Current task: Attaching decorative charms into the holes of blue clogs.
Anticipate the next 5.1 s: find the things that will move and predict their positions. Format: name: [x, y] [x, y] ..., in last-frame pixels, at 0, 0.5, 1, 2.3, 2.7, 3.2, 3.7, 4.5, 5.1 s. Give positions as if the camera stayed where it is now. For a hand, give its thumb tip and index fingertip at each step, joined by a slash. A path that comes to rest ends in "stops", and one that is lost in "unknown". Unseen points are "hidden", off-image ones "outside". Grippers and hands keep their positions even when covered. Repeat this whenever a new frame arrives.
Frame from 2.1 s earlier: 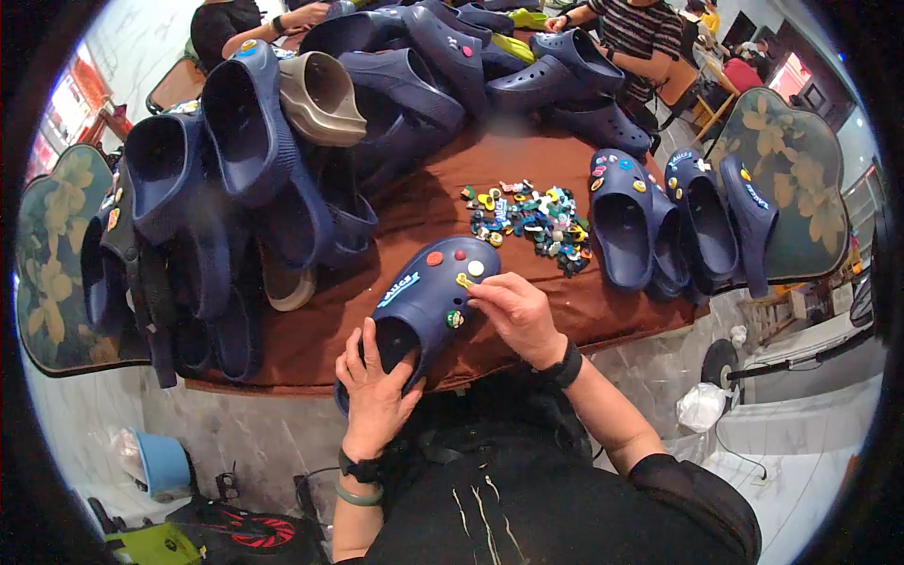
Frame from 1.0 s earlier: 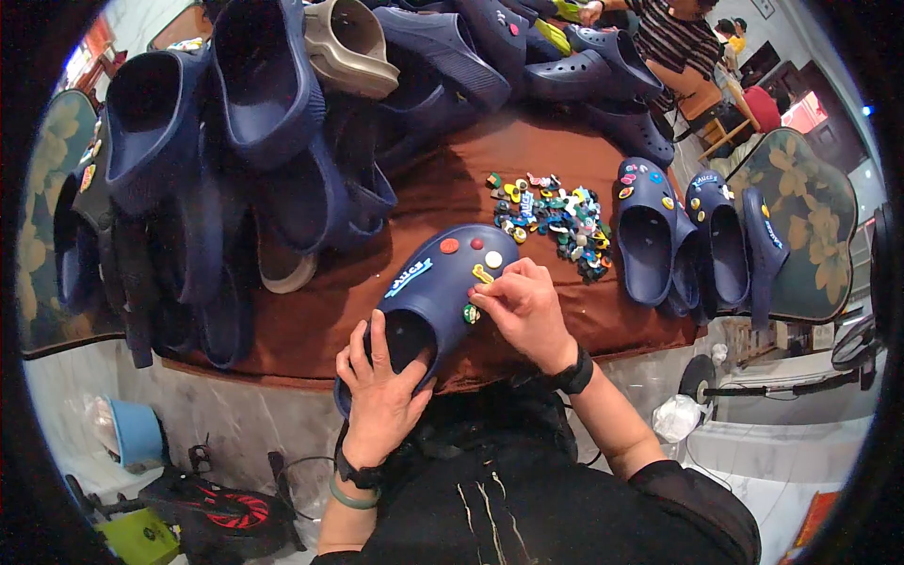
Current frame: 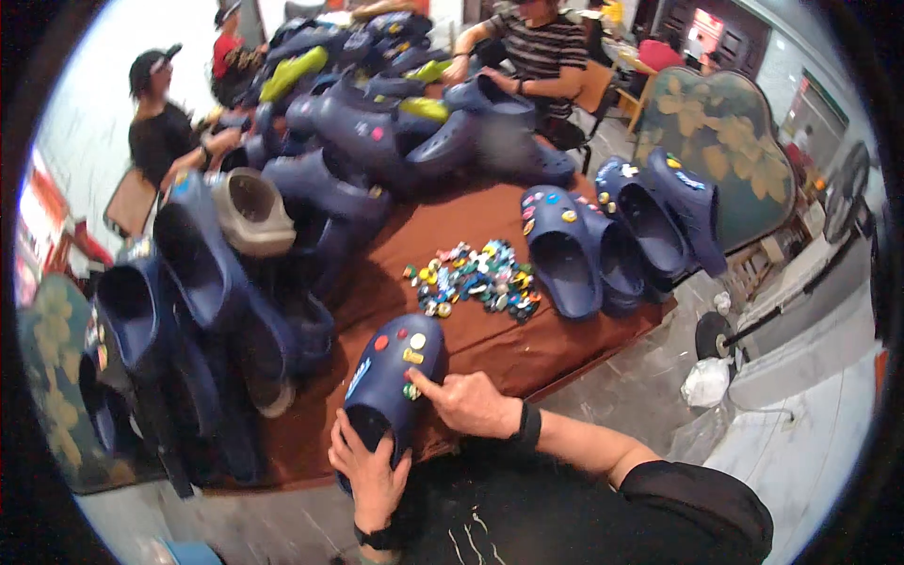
navy clog with lettering charm: [391, 388] [394, 397] [474, 327] [592, 206] stops
navy clog: [449, 147] [449, 147] [449, 147] [449, 147] [449, 147] [449, 147] [471, 148] [405, 353] [391, 396]
left hand: [406, 457]/[391, 435] [357, 459]/[333, 427] [453, 405]/[431, 369] [420, 418]/[408, 394] [379, 429]/[363, 414] [378, 430]/[364, 416] [377, 430]/[365, 418] [467, 439]/[384, 385] [358, 440]/[340, 409]
right hand: [438, 397]/[411, 369] [447, 403]/[441, 390] [491, 408]/[515, 336] [510, 222]/[509, 189] [459, 166]/[477, 126] [465, 141]/[484, 116] [484, 116]/[484, 123] [435, 360]/[413, 348] [501, 309]/[502, 296]

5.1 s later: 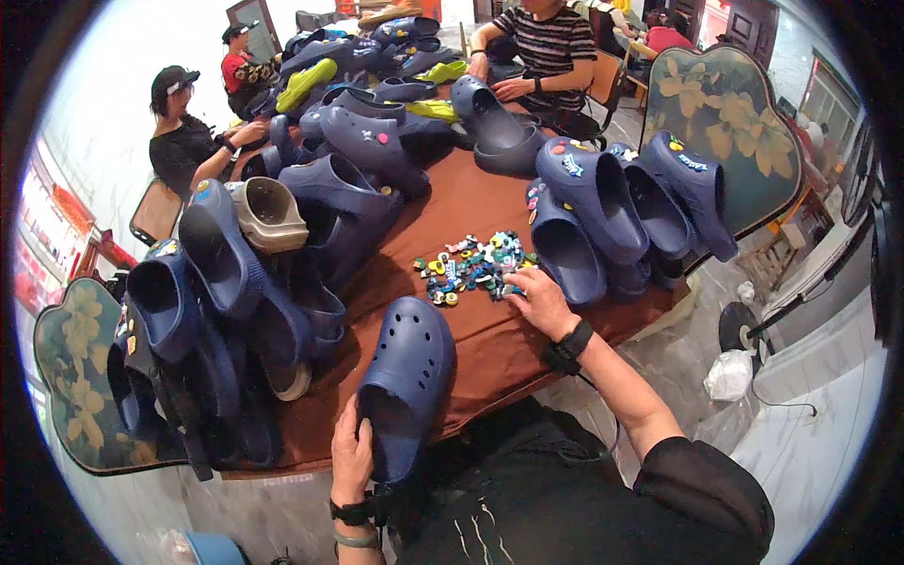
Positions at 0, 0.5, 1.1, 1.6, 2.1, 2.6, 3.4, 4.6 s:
left hand: [369, 424]/[353, 394] [446, 437]/[395, 392] [446, 432]/[403, 395] [446, 437]/[428, 418] [443, 437]/[427, 421] [441, 433]/[420, 424] [441, 429]/[374, 389] [442, 430]/[378, 390]
right hand: [508, 298]/[508, 286] [515, 288]/[511, 281] [442, 378]/[440, 365] [445, 392]/[431, 372] [444, 400]/[426, 371] [501, 302]/[500, 294] [497, 302]/[497, 293] [434, 331]/[441, 309]

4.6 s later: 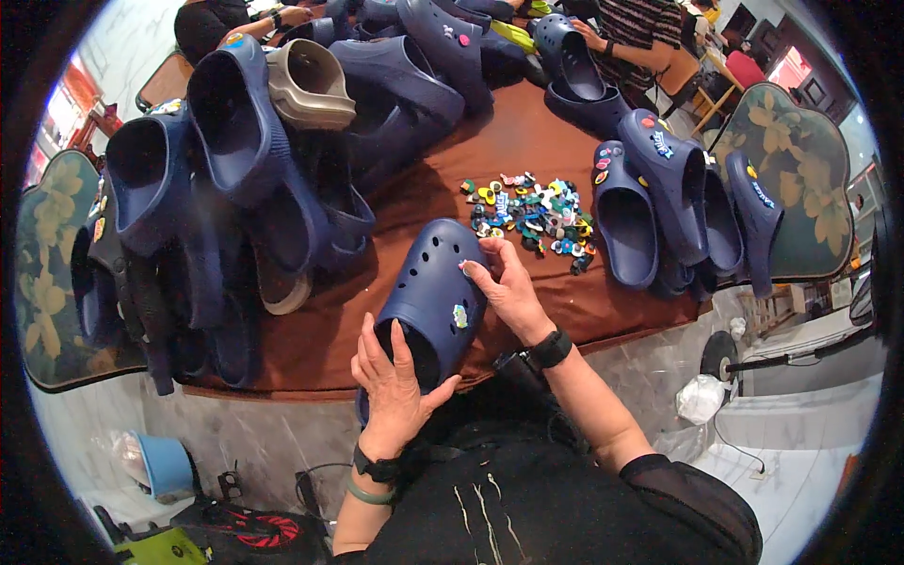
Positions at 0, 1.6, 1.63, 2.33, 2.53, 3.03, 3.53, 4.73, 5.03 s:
multicoloured oblong charm: hidden [430, 249] [421, 254] [398, 294] [403, 294] [399, 285] stops
yellow round charm: hidden hidden hidden hidden hidden hidden [497, 227] [418, 270] [414, 272]
right hand: [464, 266]/[476, 244] [440, 257]/[439, 244] [435, 262]/[432, 249] [419, 299]/[412, 288] [417, 299]/[418, 292] [478, 234]/[478, 227] [499, 233]/[499, 224] [430, 271]/[423, 266] [427, 277]/[421, 273]

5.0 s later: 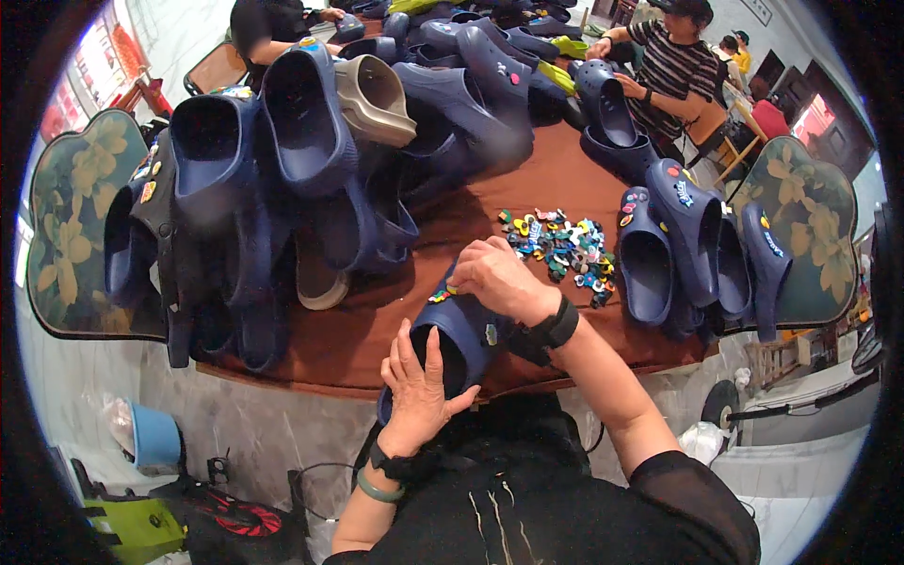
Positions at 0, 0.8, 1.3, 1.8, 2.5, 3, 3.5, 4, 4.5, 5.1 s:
navy clog: [456, 331] [462, 320] [462, 321] [463, 323] [463, 323] [458, 326] [459, 319] [459, 315] [462, 307] [464, 307]
black and white charm: hidden hidden [516, 260] [528, 271] [509, 269] hidden hidden hidden hidden [477, 262]
left hand: [473, 389]/[433, 329] [464, 388]/[428, 330] [466, 389]/[425, 330] [470, 390]/[429, 332] [471, 392]/[432, 336] [475, 388]/[433, 330] [474, 388]/[433, 332] [455, 379]/[414, 320] [448, 369]/[407, 316] [453, 375]/[411, 318]
right hand: [463, 294]/[457, 290] [530, 256]/[527, 247] [517, 268]/[517, 255] [527, 275]/[529, 269] [509, 274]/[507, 269] [471, 261]/[469, 263] [460, 269]/[466, 247] [447, 263]/[452, 246] [457, 248]/[463, 237] [511, 273]/[508, 263]

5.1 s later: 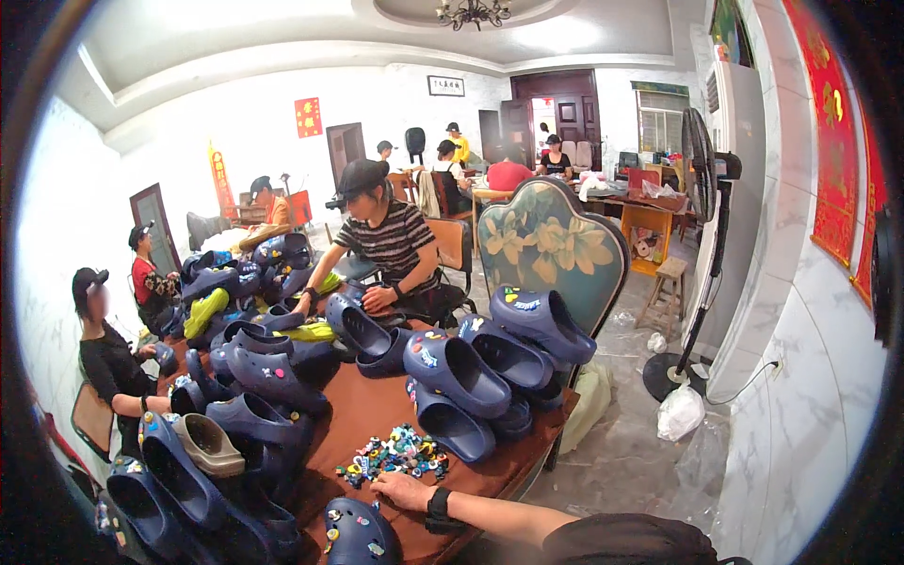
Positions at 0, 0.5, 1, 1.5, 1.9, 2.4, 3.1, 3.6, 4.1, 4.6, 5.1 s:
navy clog: [362, 541] [362, 546] [364, 556] [366, 549] [367, 549] [368, 548] [366, 549] [365, 550] [365, 553] [363, 550] [362, 560]
blue round charm: hidden [373, 501] [362, 505] [342, 508] [301, 522] [288, 519] [303, 524] [300, 522] [305, 514] [309, 506] [309, 506]
right hand: [381, 497]/[374, 492] [383, 497]/[379, 487] [391, 499]/[385, 495] [389, 501]/[387, 494] [366, 512]/[357, 507] [373, 519]/[360, 510] [365, 509]/[360, 506] [354, 510]/[360, 509] [354, 517]/[351, 495] [369, 509]/[362, 494] [352, 522]/[354, 517]

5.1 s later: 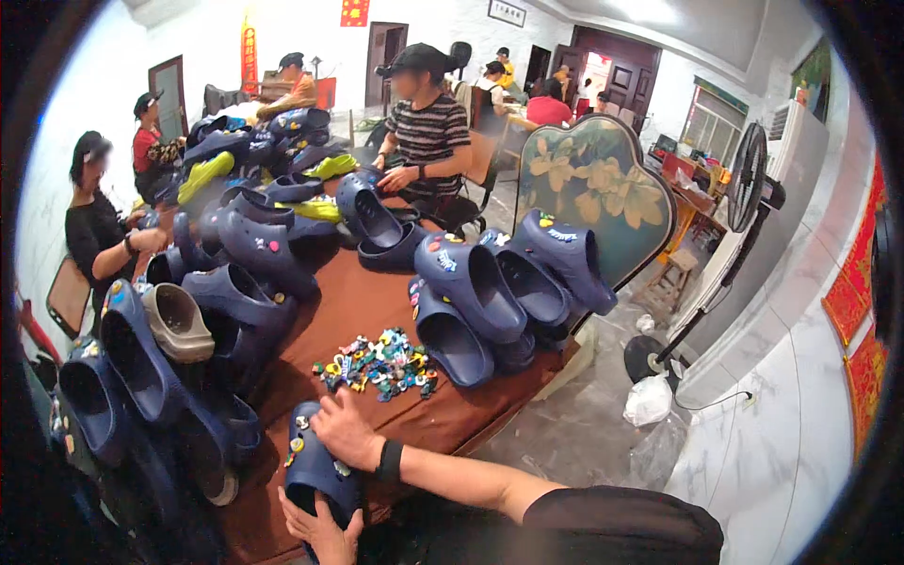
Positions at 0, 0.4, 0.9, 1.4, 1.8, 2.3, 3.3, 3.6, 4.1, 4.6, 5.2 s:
navy clog: [322, 473] [325, 466] [327, 471] [321, 454] [362, 384] [349, 289] stops
navy clog: [370, 212] [370, 212] [370, 212] [370, 212] [370, 212] [370, 212] [374, 208] [376, 208] [378, 185] [346, 205] [329, 456]
left hand: [355, 511]/[315, 493] [360, 507]/[320, 490] [309, 507]/[276, 491] [310, 495]/[303, 477] [349, 478]/[328, 452] [352, 498]/[326, 484] [343, 509]/[324, 494] [344, 510]/[327, 494] [346, 510]/[328, 494] [346, 503]/[328, 490] [358, 503]/[297, 478]
right hand: [320, 428]/[323, 423] [314, 417]/[317, 394] [317, 418]/[326, 395] [379, 474]/[383, 462] [389, 430]/[376, 411] [364, 298]/[367, 303] [371, 250]/[376, 238] [370, 253]/[392, 246] [378, 221]/[383, 214] [354, 261]/[351, 252] [385, 520]/[384, 507]

